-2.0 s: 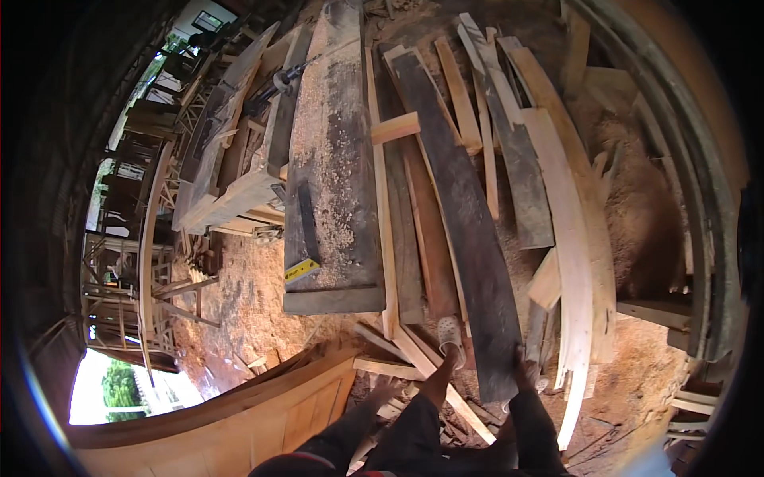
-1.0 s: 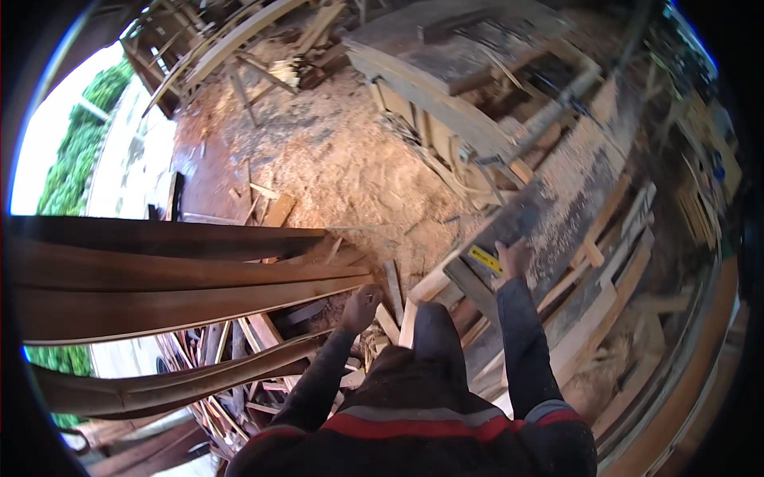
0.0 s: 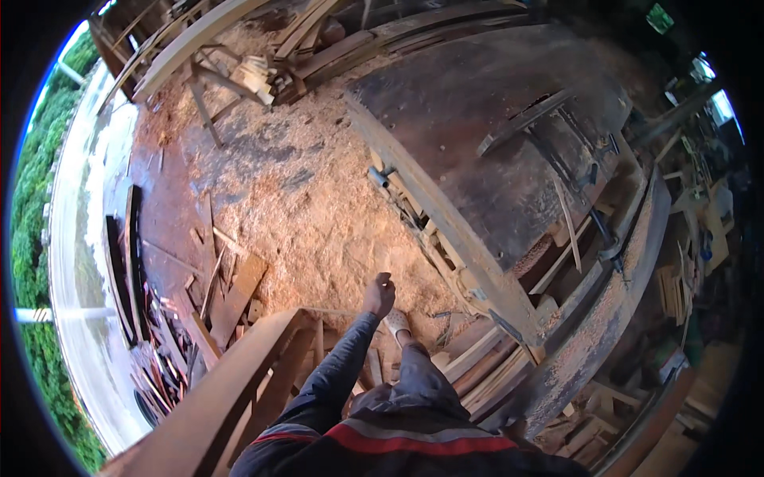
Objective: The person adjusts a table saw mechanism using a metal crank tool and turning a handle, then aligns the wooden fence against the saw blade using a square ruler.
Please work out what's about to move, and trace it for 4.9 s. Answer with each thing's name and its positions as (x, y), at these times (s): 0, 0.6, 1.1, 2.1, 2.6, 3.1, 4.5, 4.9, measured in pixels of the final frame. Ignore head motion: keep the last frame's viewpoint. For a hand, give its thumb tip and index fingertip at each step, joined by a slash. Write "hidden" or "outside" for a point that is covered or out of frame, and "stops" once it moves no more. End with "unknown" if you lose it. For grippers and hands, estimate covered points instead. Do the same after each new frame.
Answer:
try square with yellow handle: (495, 408) (497, 394) (485, 269) (471, 196) stops
blue metal T-handle: (378, 176) (373, 189) (369, 198) hidden hidden (381, 206) (374, 179) (374, 179)
left hand: (395, 281)/(390, 273) (373, 203)/(384, 179) (381, 198)/(378, 190) (383, 190)/(388, 187) (389, 209)/(392, 208) (387, 185)/(388, 188) (368, 204)/(369, 195) (382, 183)/(381, 186)
right hand: (503, 422)/(516, 412) (493, 399)/(503, 391) (483, 304)/(499, 286) (369, 191)/(369, 195) (381, 192)/(378, 194) (390, 202)/(386, 209) (368, 233)/(372, 237) (365, 210)/(367, 205)

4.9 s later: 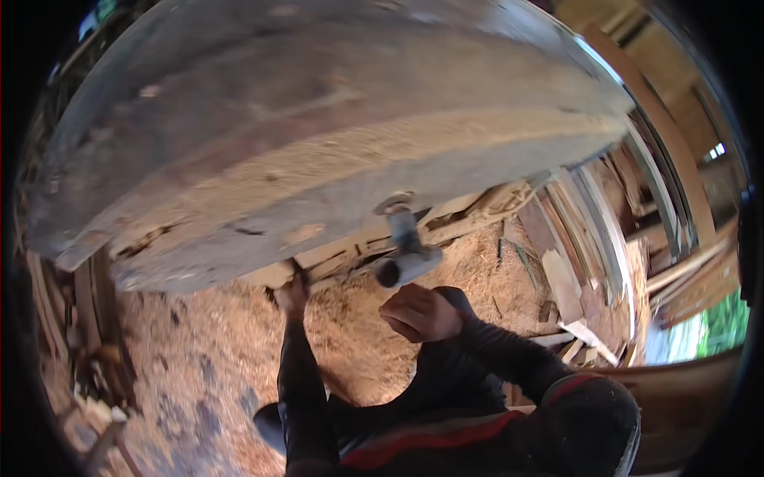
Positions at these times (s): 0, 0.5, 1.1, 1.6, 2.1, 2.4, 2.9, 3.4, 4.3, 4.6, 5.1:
bent metal crank rod: (501, 248) (501, 248) (501, 248) (501, 248) (499, 275) (524, 283) (338, 322) (309, 298) (312, 310) (320, 302) (277, 324)
left hand: (300, 271)/(303, 275) (290, 276)/(292, 274) (276, 267)/(281, 271) (287, 279)/(288, 280) (284, 267)/(285, 270) (272, 273)/(275, 276) (364, 323)/(355, 301) (311, 328)/(313, 327) (304, 337)/(307, 336) (310, 335)/(313, 339) (241, 341)/(230, 335)
right hand: (396, 314)/(391, 308) (540, 77)/(594, 49) (485, 175)/(510, 145) (490, 310)/(495, 312) (517, 292)/(516, 293) (550, 284)/(551, 282) (340, 300)/(355, 299) (299, 273)/(307, 269) (301, 304)/(305, 303) (308, 302)/(315, 304) (290, 321)/(280, 315)

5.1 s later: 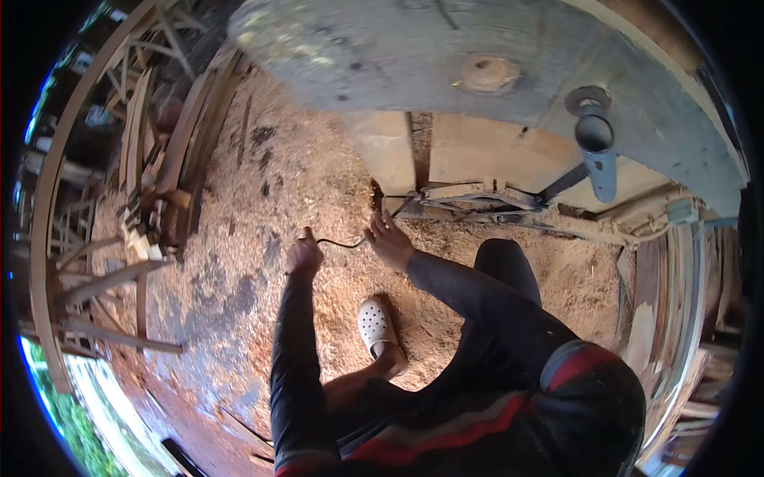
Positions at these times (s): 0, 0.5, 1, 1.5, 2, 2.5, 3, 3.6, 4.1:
bent metal crank rod: (358, 243) (367, 226) (341, 236) (316, 227) (313, 244) (338, 227) (347, 224) (332, 227) (333, 221)
left hand: (314, 244)/(305, 234) (321, 252)/(316, 262) (302, 223)/(296, 226) (309, 248)/(300, 251) (304, 246)/(298, 248) (306, 235)/(298, 242) (318, 224)/(311, 227) (323, 256)/(318, 256) (327, 256)/(321, 258)
right hand: (374, 242)/(368, 232) (350, 233)/(355, 235) (348, 238)/(346, 237) (328, 223)/(333, 221) (332, 236)/(336, 235) (343, 228)/(346, 231) (351, 225)/(355, 229) (336, 214)/(336, 213) (330, 214)/(335, 216)

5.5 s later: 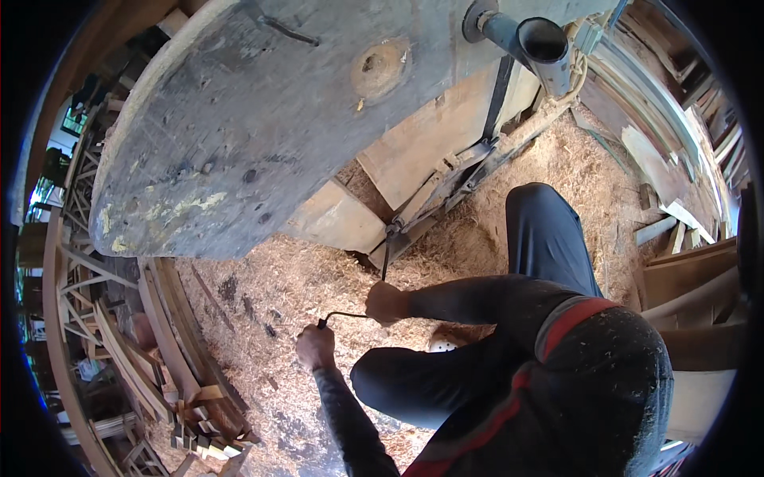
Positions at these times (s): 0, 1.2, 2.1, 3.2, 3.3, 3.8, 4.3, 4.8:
bent metal crank rod: (364, 315) (351, 287) (373, 287) (366, 302) (365, 287) (352, 321) (357, 317) (367, 263)
left hand: (325, 320)/(320, 329) (360, 315)/(358, 323) (343, 309)/(342, 317) (335, 298)/(333, 303) (336, 305)/(331, 310) (382, 327)/(380, 333) (335, 316)/(329, 320) (362, 302)/(352, 301)
right hand: (383, 308)/(383, 305) (358, 277)/(361, 279) (379, 283)/(380, 283) (384, 306)/(382, 302) (371, 312)/(370, 308) (352, 313)/(351, 310) (376, 309)/(374, 308) (333, 281)/(338, 279)

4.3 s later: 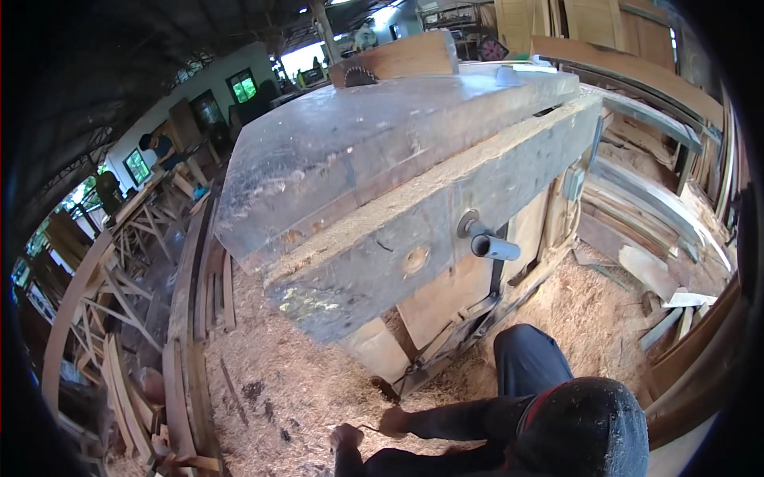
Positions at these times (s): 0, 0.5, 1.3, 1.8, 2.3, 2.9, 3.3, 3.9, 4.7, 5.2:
bent metal crank rod: (376, 429) (392, 388) (400, 392) (464, 370) (464, 370) (464, 370) hidden hidden hidden hidden
blue metal T-handle: (492, 246) (492, 246) (492, 246) (492, 246) (484, 243) (491, 250) (457, 259) (471, 255) (493, 248) (470, 251)
left hand: (355, 430)/(349, 433) (382, 421)/(372, 420) (369, 426)/(354, 421) (329, 369)/(307, 357) (241, 205)/(241, 193) (237, 210)/(241, 196) (276, 216)/(246, 192) (511, 206)/(496, 190) (495, 270)/(478, 256) (472, 275)/(470, 263)
right hand: (393, 430)/(392, 429) (357, 403)/(363, 402) (370, 419)/(367, 415) (494, 355)/(486, 339) (457, 270)/(485, 255) (482, 230)/(464, 266) (465, 255)/(471, 240) (444, 251)/(450, 234) (505, 215)/(499, 211) (492, 241)/(497, 229)

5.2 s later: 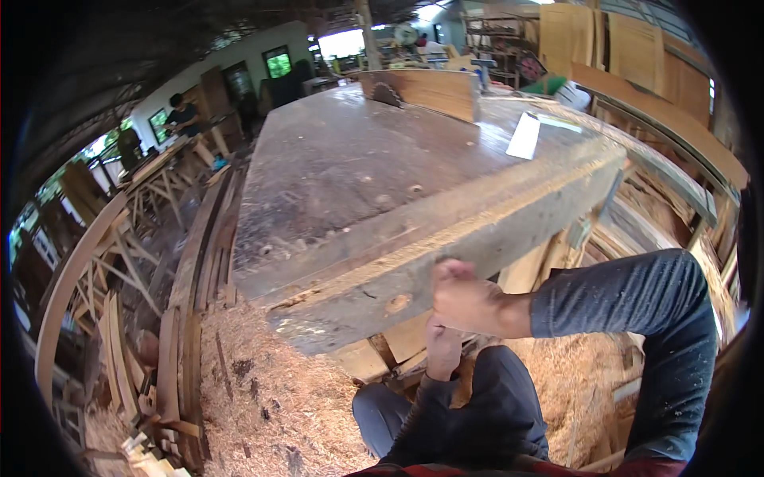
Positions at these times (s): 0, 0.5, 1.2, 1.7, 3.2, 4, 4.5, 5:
try square with yellow handle: (530, 129) (530, 129) (530, 129) (530, 129) (530, 129) (536, 157) (376, 90) (351, 143)
left hand: (445, 317)/(446, 304) (456, 293)/(442, 294) (461, 266)/(450, 295) (496, 261)/(476, 280) (438, 370)/(445, 378) (498, 169)/(506, 195) (382, 93)/(387, 102) (379, 148)/(378, 144)
right hand: (467, 294)/(473, 286) (468, 303)/(476, 289) (428, 323)/(437, 308) (421, 303)/(418, 301) (484, 227)/(490, 242) (568, 161)/(578, 167) (456, 39)/(442, 64) (471, 63)/(481, 90)

